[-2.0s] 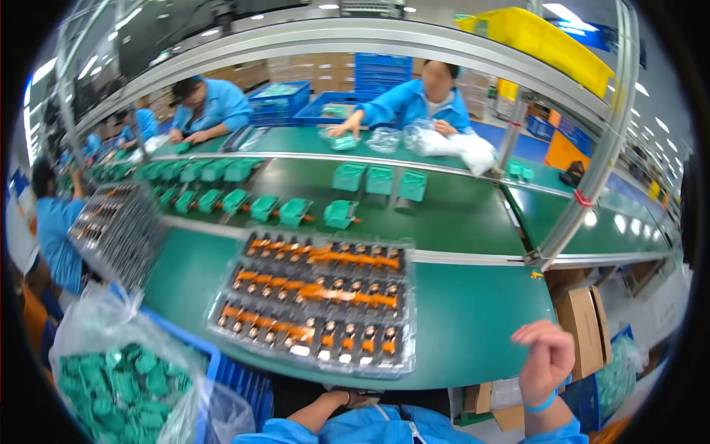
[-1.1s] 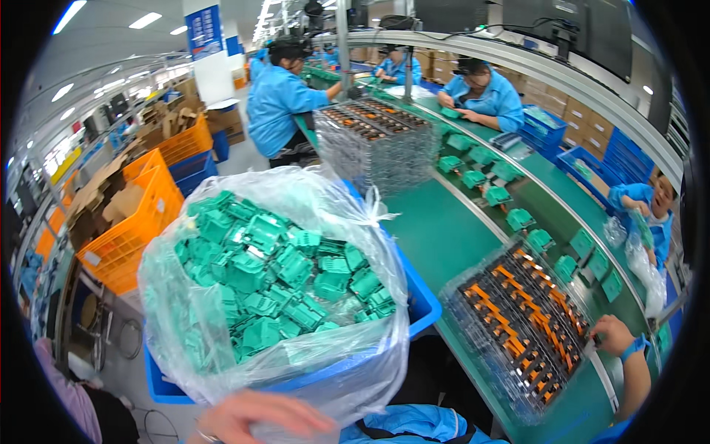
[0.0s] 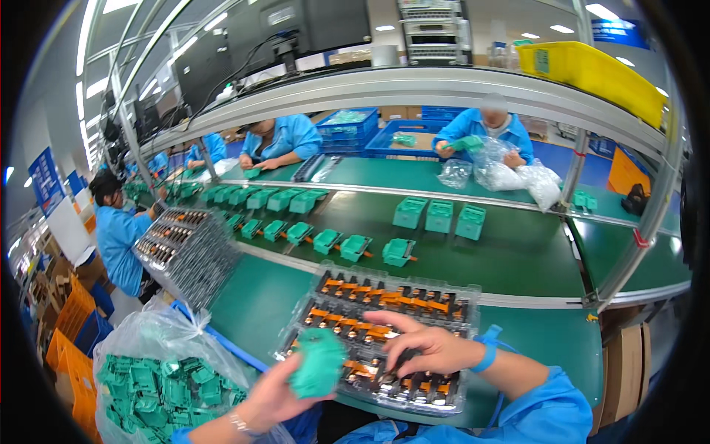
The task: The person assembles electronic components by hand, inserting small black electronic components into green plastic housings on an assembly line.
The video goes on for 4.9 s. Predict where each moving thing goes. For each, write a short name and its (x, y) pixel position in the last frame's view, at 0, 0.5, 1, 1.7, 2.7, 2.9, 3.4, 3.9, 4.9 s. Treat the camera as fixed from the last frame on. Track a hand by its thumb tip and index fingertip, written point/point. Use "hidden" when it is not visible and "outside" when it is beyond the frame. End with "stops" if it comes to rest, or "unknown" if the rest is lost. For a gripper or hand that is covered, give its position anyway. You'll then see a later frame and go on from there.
green plastic housing: (317, 362) (399, 341) (374, 332) (379, 336) (401, 301) (423, 254) (376, 262) stops
black component with orange ribbon: (404, 360) (423, 338) (450, 299) (407, 319) (434, 261) (438, 252) (388, 261) stops
left hand: (294, 355)/(322, 351) (380, 335)/(394, 331) (354, 334)/(376, 328) (366, 357)/(359, 348) (358, 371)/(344, 340) (244, 363)/(232, 345) (200, 393)/(190, 380) (218, 369)/(206, 353) (208, 409)/(219, 400)
right hand: (399, 375)/(394, 368) (419, 353)/(410, 346) (447, 304)/(439, 295) (409, 335)/(411, 323) (421, 305)/(428, 292) (441, 255)/(449, 251) (429, 254)/(430, 253) (475, 273)/(471, 270) (481, 308)/(478, 304)

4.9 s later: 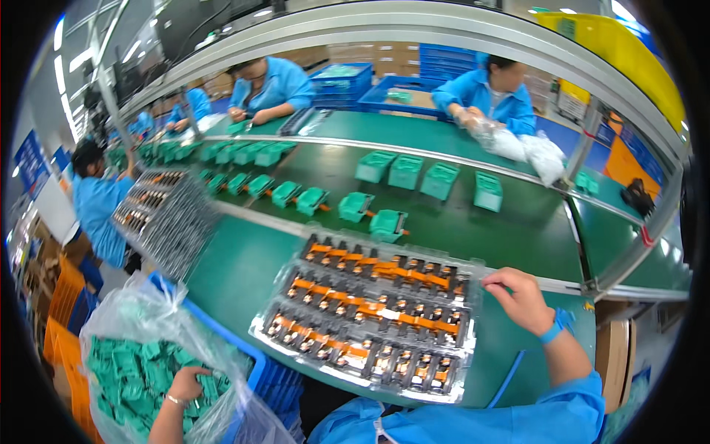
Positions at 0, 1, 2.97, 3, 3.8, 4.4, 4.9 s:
green plastic housing: hidden (351, 300) (428, 229) (427, 228) (407, 223) stops
green plastic housing: hidden hidden hidden hidden (100, 338) (352, 302) (360, 306)
black component with orange ribbon: hidden (441, 270) (441, 227) (440, 226) (419, 219) stops
black component with orange ribbon: hidden hidden hidden hidden (439, 270) (450, 272) (388, 287)
left hand: (198, 384)/(208, 374) (334, 309)/(343, 291) (182, 351)/(173, 336) (162, 349)/(153, 336) (96, 339)/(90, 329) (338, 312)/(351, 292) (355, 328)/(347, 316)
right hand: (491, 288)/(489, 283) (434, 284)/(426, 271) (444, 222)/(449, 220) (443, 223)/(447, 222) (452, 280)/(441, 276) (446, 288)/(448, 278) (393, 308)/(397, 294)

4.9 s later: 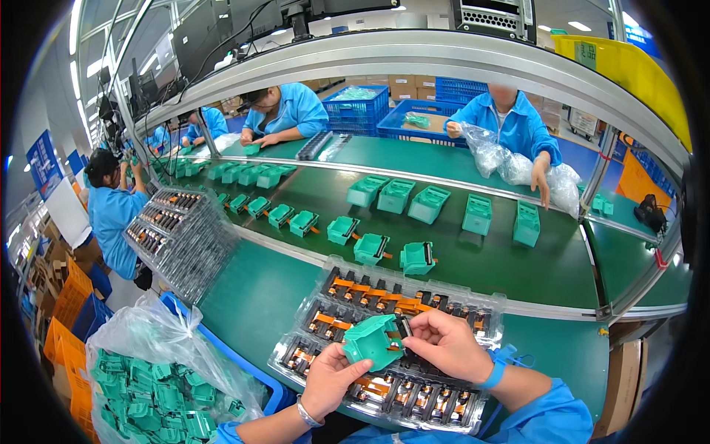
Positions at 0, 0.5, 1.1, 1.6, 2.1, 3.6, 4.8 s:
green plastic housing: (373, 342) (374, 346) (379, 337) (436, 270) (411, 260) stops
green plastic housing: hidden hidden hidden hidden hidden (353, 340) (365, 351)
black component with orange ribbon: (403, 327) (396, 338) (402, 333) (449, 268) (424, 257) stops
left hand: (366, 362)/(358, 350) (372, 371)/(363, 356) (367, 373)/(356, 346) (166, 382)/(158, 374) (192, 395)/(155, 365) (341, 343)/(330, 319) (358, 355)/(348, 333)
right hand: (406, 344)/(410, 330) (399, 347)/(402, 335) (411, 334)/(417, 320) (465, 249)/(470, 246) (467, 238)/(467, 235) (397, 348)/(396, 331) (395, 347)/(396, 338)

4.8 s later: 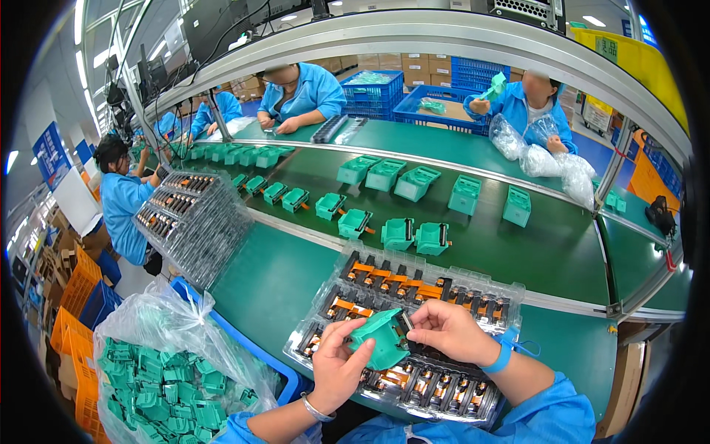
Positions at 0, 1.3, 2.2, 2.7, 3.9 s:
green plastic housing: (379, 339) (461, 242) (430, 239) stops
green plastic housing: hidden hidden hidden (155, 377) (380, 335)
black component with orange ribbon: (404, 324) (478, 238) (443, 236) stops
black component with orange ribbon: hidden hidden hidden (456, 288) (409, 316)
left hand: (372, 343)/(363, 320) (201, 372)/(195, 361) (216, 377)/(210, 359) (151, 381)/(136, 366) (381, 364)/(360, 318)
right hand: (410, 335)/(412, 326) (480, 241)/(484, 235) (494, 239)/(491, 234) (461, 285)/(458, 280) (419, 330)/(419, 315)

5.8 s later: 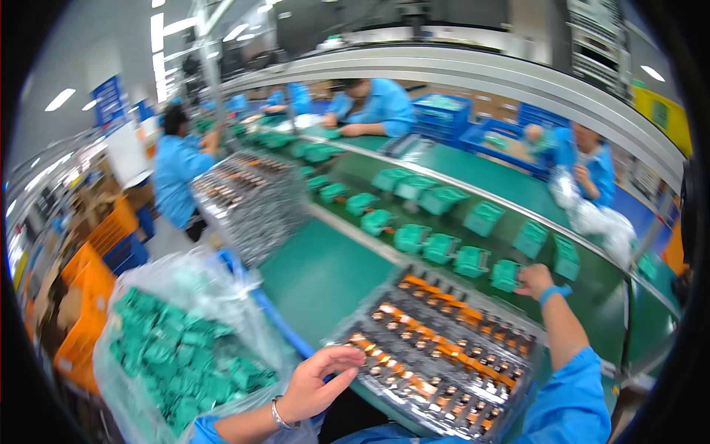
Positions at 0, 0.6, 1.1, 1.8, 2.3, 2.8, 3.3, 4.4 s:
green plastic housing: (507, 275) (476, 261) stops
green plastic housing: hidden hidden (191, 337) (348, 332) (407, 359) (398, 332) (398, 322) (401, 336)
black component with orange ribbon: (520, 276) (488, 262) stops
black component with orange ribbon: hidden hidden hidden hidden hidden (440, 309) (464, 311) (431, 321)
left hand: (353, 373)/(356, 351) (200, 332)/(187, 313) (196, 350)/(184, 325) (350, 356)/(349, 335) (393, 350)/(398, 338) (384, 345)/(387, 336) (382, 344)/(381, 331) (395, 359)/(386, 341)
right hand: (524, 281)/(526, 280) (517, 267)/(515, 261) (477, 334)/(475, 328) (434, 363)/(432, 340) (431, 353)/(427, 325) (441, 321)/(449, 315) (464, 319)/(468, 309) (437, 332)/(442, 326)

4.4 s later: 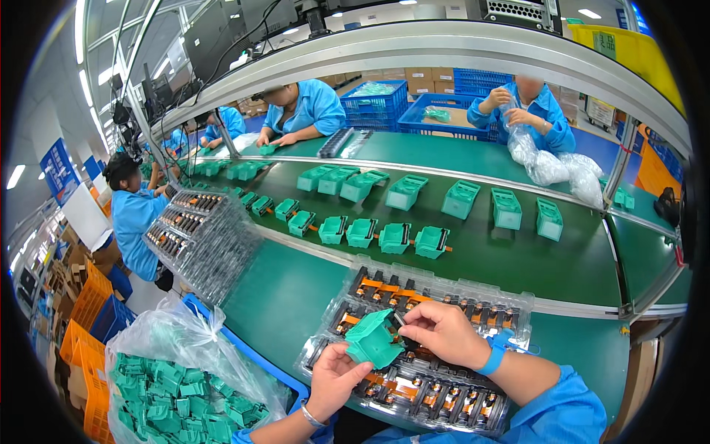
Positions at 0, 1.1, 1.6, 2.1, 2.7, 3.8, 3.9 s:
green plastic housing: (374, 339) (384, 346) (454, 254) (462, 242) (445, 248) stops
black component with orange ribbon: (397, 321) (408, 335) (472, 249) (475, 238) (459, 246) stops
left hand: (367, 366)/(354, 350) (372, 373)/(357, 350) (305, 407)/(301, 398) (172, 402)/(164, 394) (166, 379)/(170, 370) (356, 348)/(363, 340) (354, 348)/(361, 340)
right hand: (403, 332)/(408, 325) (412, 339)/(411, 329) (475, 254)/(479, 248) (477, 238)/(478, 238) (471, 260)/(467, 255) (409, 308)/(421, 296) (412, 306)/(425, 295)

